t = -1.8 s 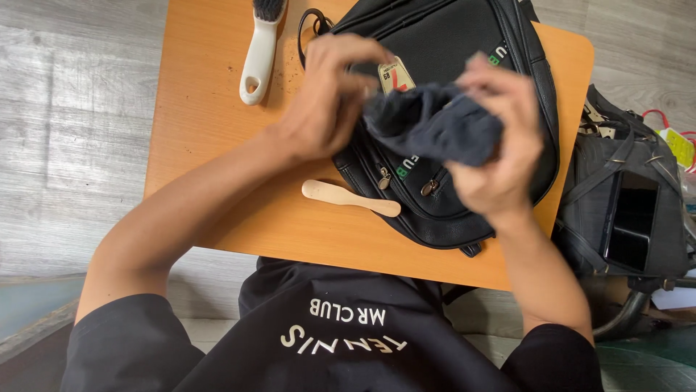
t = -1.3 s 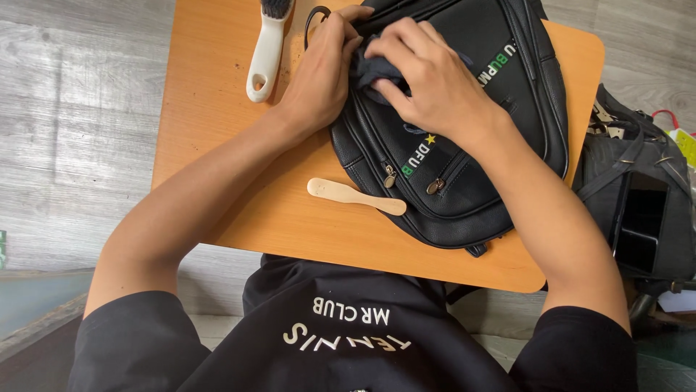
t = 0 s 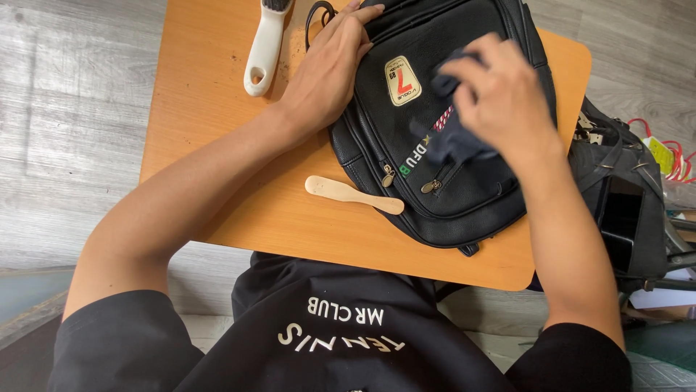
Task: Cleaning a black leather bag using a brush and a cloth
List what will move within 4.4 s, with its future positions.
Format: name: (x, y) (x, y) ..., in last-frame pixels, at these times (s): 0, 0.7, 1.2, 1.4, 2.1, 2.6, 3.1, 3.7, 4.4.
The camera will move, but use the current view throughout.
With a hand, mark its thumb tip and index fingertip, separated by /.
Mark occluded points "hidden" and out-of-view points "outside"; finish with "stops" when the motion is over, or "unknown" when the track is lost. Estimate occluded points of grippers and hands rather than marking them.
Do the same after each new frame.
dark blue cloth: (457, 120) (408, 127) (412, 123) (456, 140) (462, 78) (443, 94) (416, 123) (484, 90) (443, 146)
right hand: (467, 82)/(443, 71) (428, 136)/(400, 139) (432, 134)/(404, 144) (467, 103)/(432, 106) (482, 43)/(460, 26) (464, 40)/(441, 18) (416, 72)/(401, 56) (511, 41)/(501, 29) (449, 130)/(426, 132)

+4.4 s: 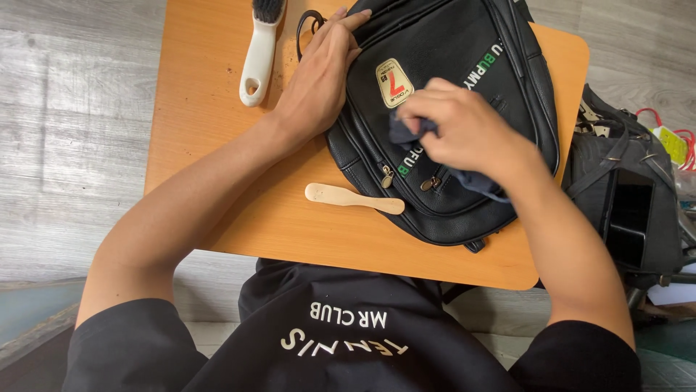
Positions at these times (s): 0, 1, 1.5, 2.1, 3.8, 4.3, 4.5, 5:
dark blue cloth: (435, 147) (449, 147) (424, 157) (392, 82) (355, 65) stops
left hand: (351, 49)/(350, 57) (352, 50)/(351, 59) (350, 52)/(355, 58) (365, 73)/(358, 79) (342, 44)/(331, 46) stops
right hand: (440, 131)/(417, 134) (438, 91)/(420, 94) (421, 133)/(402, 135) (382, 122)/(388, 84) (626, 369)/outside (581, 342)/(523, 371) (564, 338)/(512, 368) (581, 351)/(524, 380)

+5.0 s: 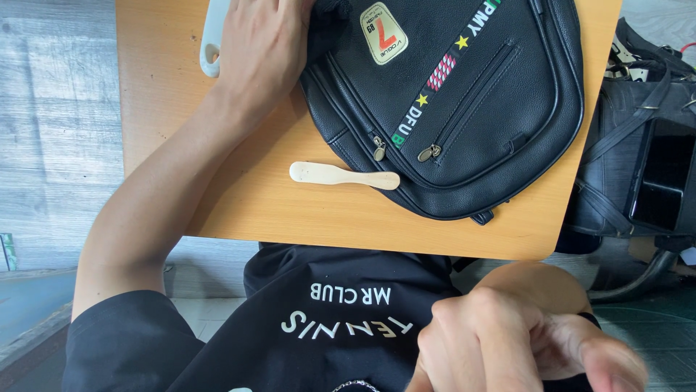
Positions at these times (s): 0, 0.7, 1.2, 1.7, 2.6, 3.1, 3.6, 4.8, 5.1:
dark blue cloth: (326, 24) (326, 24) (326, 24) (326, 25) (323, 19) (250, 85) stops
small wooden brush: (344, 175) (344, 175) (344, 175) (344, 175) (332, 172) (479, 90) (474, 63) (432, 44) (396, 78)
left hand: outside outside/(297, 1) outside outside/(296, 0) outside (288, 7)/outside (353, 43)/(350, 43) (345, 30)/(339, 27) (345, 32)/(342, 27)
right hand: outside outside outside (471, 252)/(451, 304) (341, 177)/(351, 169) (491, 111)/(495, 95) (487, 78)/(489, 67) (440, 66)/(443, 20) (417, 97)/(404, 57)

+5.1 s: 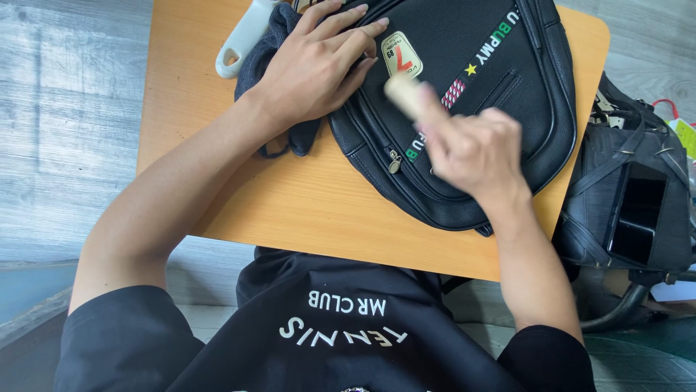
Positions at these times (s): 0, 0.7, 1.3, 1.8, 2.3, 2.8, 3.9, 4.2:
small wooden brush: (413, 102) (404, 112) (478, 90) (473, 152) (435, 176) (492, 147) (551, 114) (543, 68)
right hand: (430, 121)/(423, 85) (421, 130)/(405, 102) (476, 122)/(481, 68) (482, 177)/(479, 142) (450, 202)/(443, 175) (499, 174)/(499, 136) (558, 139)/(562, 113) (545, 94)/(549, 66)

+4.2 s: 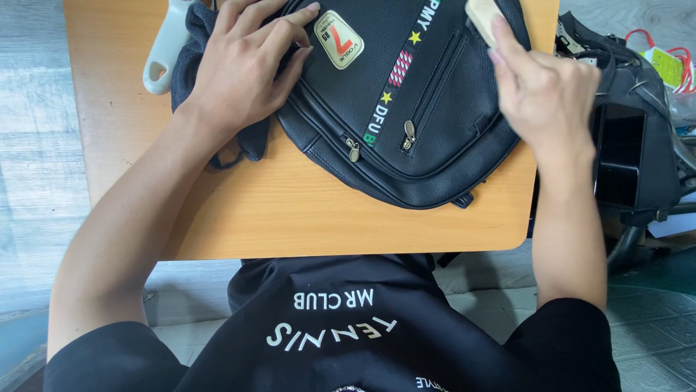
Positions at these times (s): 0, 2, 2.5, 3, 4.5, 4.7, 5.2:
dark blue cloth: (221, 103) (243, 110) (296, 74) (368, 24) (463, 152) (423, 152) (480, 129)
small wooden brush: (488, 24) (305, 190) (313, 218) stops
left hand: (307, 45)/(299, 42) outside unknown
right hand: (497, 52)/(495, 20) (323, 199)/(293, 186) (290, 190)/(298, 31) (338, 14)/outside (454, 150)/(445, 126) (427, 157)/(434, 140) (463, 95)/(462, 75)

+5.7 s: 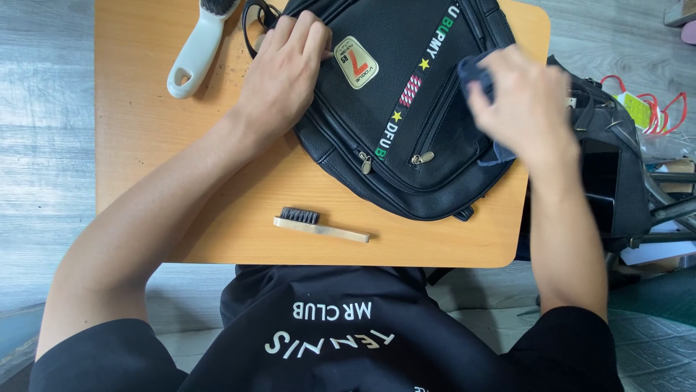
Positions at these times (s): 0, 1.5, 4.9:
dark blue cloth: (481, 93) (396, 148) hidden
left hand: (320, 51)/(320, 53) (323, 50)/(318, 55) (303, 35)/(309, 38)
right hand: (468, 91)/(474, 77) (396, 139)/(399, 125) unknown

